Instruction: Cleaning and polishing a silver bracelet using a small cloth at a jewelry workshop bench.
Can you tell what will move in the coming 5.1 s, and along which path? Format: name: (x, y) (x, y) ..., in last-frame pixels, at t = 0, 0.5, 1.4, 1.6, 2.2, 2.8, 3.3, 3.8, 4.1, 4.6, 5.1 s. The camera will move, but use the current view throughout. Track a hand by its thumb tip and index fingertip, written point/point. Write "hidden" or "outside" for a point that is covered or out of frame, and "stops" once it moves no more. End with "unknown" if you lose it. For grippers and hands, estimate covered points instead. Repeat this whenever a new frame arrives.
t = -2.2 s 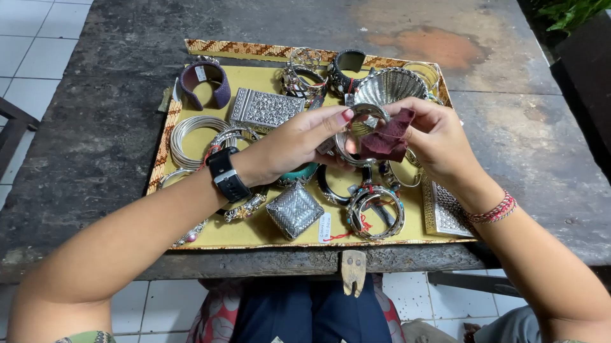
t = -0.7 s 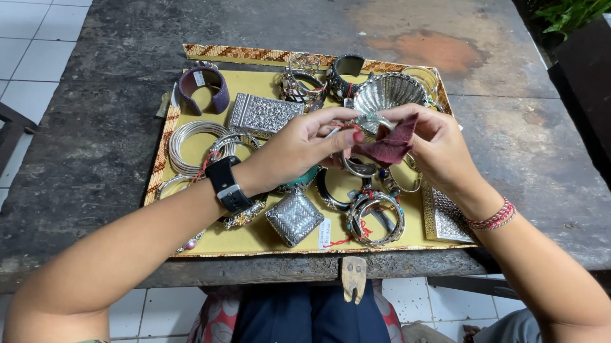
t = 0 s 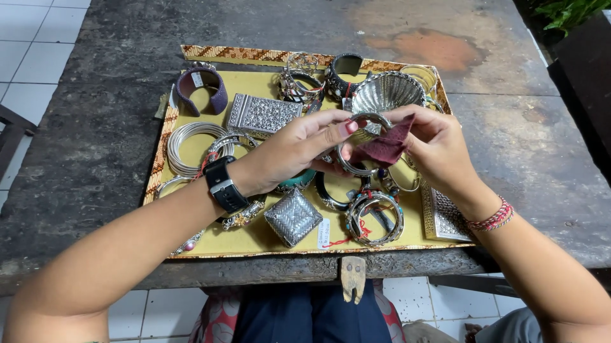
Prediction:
silver cuff bracelet with green stones: (364, 143) (362, 142) (359, 143) (360, 148) (356, 153) (352, 163) (352, 166) (351, 162) (357, 154) (356, 160) (356, 155)
maroon polishing cloth: (388, 144) (385, 145) (392, 143) (388, 146) (381, 156) (381, 159) (380, 162) (379, 163) (385, 155) (380, 158) (377, 157)
left hand: (348, 123)/(364, 120) (348, 120)/(367, 125) (348, 126)/(358, 128) (351, 135)/(355, 123) (349, 128)/(351, 117) (361, 157)/(360, 140) (364, 146)/(364, 135) (363, 139)/(361, 128) (359, 142)/(359, 130) (363, 150)/(359, 133) (359, 147)/(358, 129)
right hand: (388, 129)/(380, 115) (384, 132)/(381, 119) (386, 127)/(386, 112) (379, 133)/(380, 107) (382, 134)/(369, 137) (375, 154)/(366, 158) (375, 157)/(366, 160) (371, 151)/(372, 159) (381, 140)/(370, 141) (371, 150)/(365, 148) (373, 146)/(367, 146)

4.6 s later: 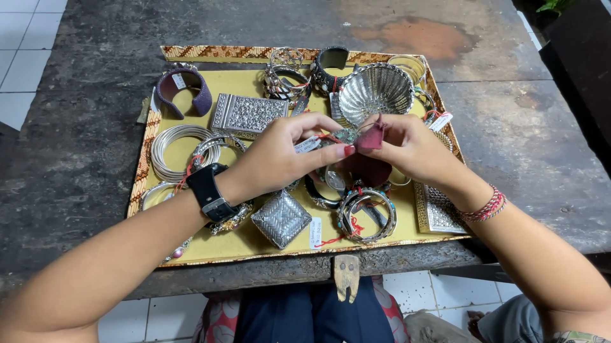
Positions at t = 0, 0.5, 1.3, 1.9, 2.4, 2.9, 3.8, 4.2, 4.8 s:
silver cuff bracelet with green stones: (343, 156) (342, 151) (341, 148) (338, 168) (340, 169) (341, 157) (345, 156) (335, 144) (335, 150)
maroon polishing cloth: (368, 152) (365, 151) (367, 149) (362, 158) (367, 157) (362, 148) (358, 153) (368, 147) (386, 142)
left hand: (346, 147)/(344, 128) (342, 144)/(342, 124) (335, 135)/(331, 126) (349, 160)/(341, 143) (352, 157)/(345, 141) (343, 144)/(339, 129) (343, 138)/(348, 133) (324, 121)/(336, 128) (322, 125)/(341, 137)
right hand: (359, 145)/(353, 143) (360, 141)/(355, 141) (363, 142)/(352, 127) (360, 155)/(358, 146) (356, 161)/(360, 150) (358, 149)/(357, 132) (361, 140)/(357, 128) (363, 127)/(364, 123) (394, 108)/(381, 102)

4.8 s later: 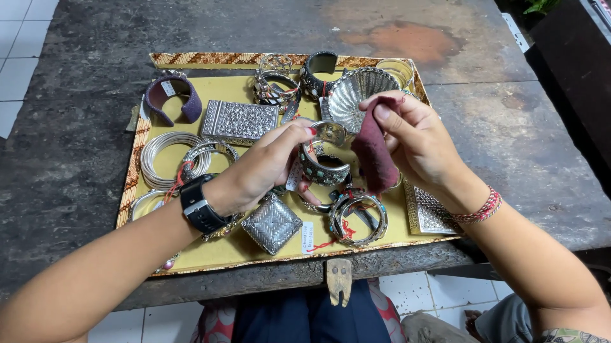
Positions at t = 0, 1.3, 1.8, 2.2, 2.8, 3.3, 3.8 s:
silver cuff bracelet with green stones: (325, 154) (331, 166) (333, 169) (326, 181) (324, 181) (329, 179) (328, 170)
maroon polishing cloth: (375, 146) (350, 143) (349, 157) (344, 167) (338, 165) (348, 164) (355, 146)
left hand: (311, 130)/(331, 141) (328, 153)/(330, 129) (327, 150)/(331, 130) (330, 176)/(337, 141) (332, 177)/(336, 144) (334, 177)/(338, 152) (333, 166)/(327, 140)
right hand: (382, 113)/(369, 107) (349, 143)/(339, 136) (347, 152)/(331, 146) (346, 166)/(342, 166) (340, 161)/(339, 163) (343, 159)/(366, 157) (348, 133)/(344, 132)

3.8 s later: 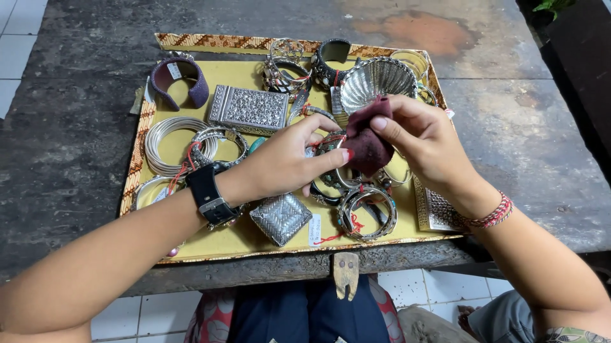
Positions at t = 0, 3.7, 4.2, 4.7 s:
silver cuff bracelet with green stones: (338, 161) hidden (375, 144) (347, 153)
maroon polishing cloth: (368, 137) hidden (408, 128) (384, 131)

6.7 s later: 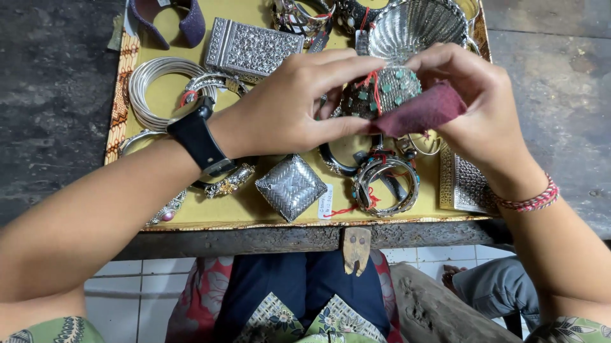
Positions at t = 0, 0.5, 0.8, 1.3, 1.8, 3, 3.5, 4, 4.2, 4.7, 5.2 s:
silver cuff bracelet with green stones: (384, 93) (381, 87) (385, 85) (388, 105) (391, 106) (387, 102) (382, 100) stops
maroon polishing cloth: (422, 111) (432, 84) (492, 49) (407, 127) (448, 78) (401, 88) (404, 85) (403, 92) (401, 92) (405, 90) (407, 93)
left hand: (371, 125)/(388, 67) (367, 121)/(380, 66) (353, 107)/(377, 64) (349, 119)/(382, 87) (351, 122)/(377, 99) (372, 94)/(369, 99) (374, 99)/(375, 99) (370, 97)/(381, 91) (359, 87)/(375, 93) (362, 89)/(383, 92) (364, 90)/(387, 93)
right hand: (399, 102)/(411, 72) (442, 73)/(421, 59) (499, 32)/(507, 32) (396, 101)/(407, 86) (490, 29)/(468, 54) (393, 101)/(388, 108) (405, 95)/(396, 105) (418, 78)/(398, 103) (411, 90)/(388, 89) (407, 96)/(395, 99) (415, 89)/(394, 94)

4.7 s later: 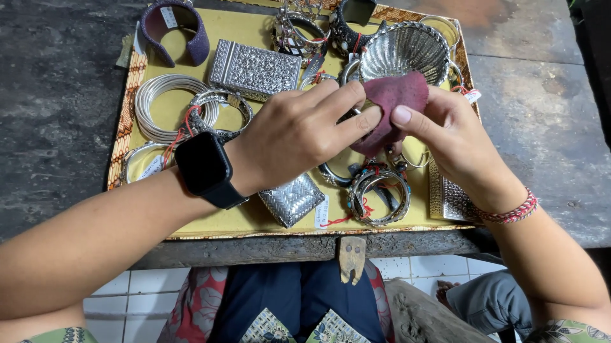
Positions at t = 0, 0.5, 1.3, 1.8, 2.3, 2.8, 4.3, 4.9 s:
silver cuff bracelet with green stones: (368, 116) (371, 116) (380, 115) (368, 104) (361, 109) (356, 111) (368, 100) (371, 91)
maroon polishing cloth: (391, 108) (394, 110) (401, 120) (389, 101) (393, 104) (389, 105) (397, 92) (408, 81)
left hand: (352, 106)/(372, 109) (355, 107)/(375, 109) (350, 110)/(379, 111) (357, 141)/(362, 80) (360, 145)/(367, 80) (365, 145)/(366, 88) (373, 126)/(378, 69) (369, 113)/(373, 47)
right hand: (394, 113)/(383, 115) (400, 107)/(382, 111) (417, 80)/(389, 113) (383, 128)/(386, 79) (387, 129)/(394, 85) (380, 131)/(391, 91) (400, 111)/(384, 80) (417, 105)/(395, 107)

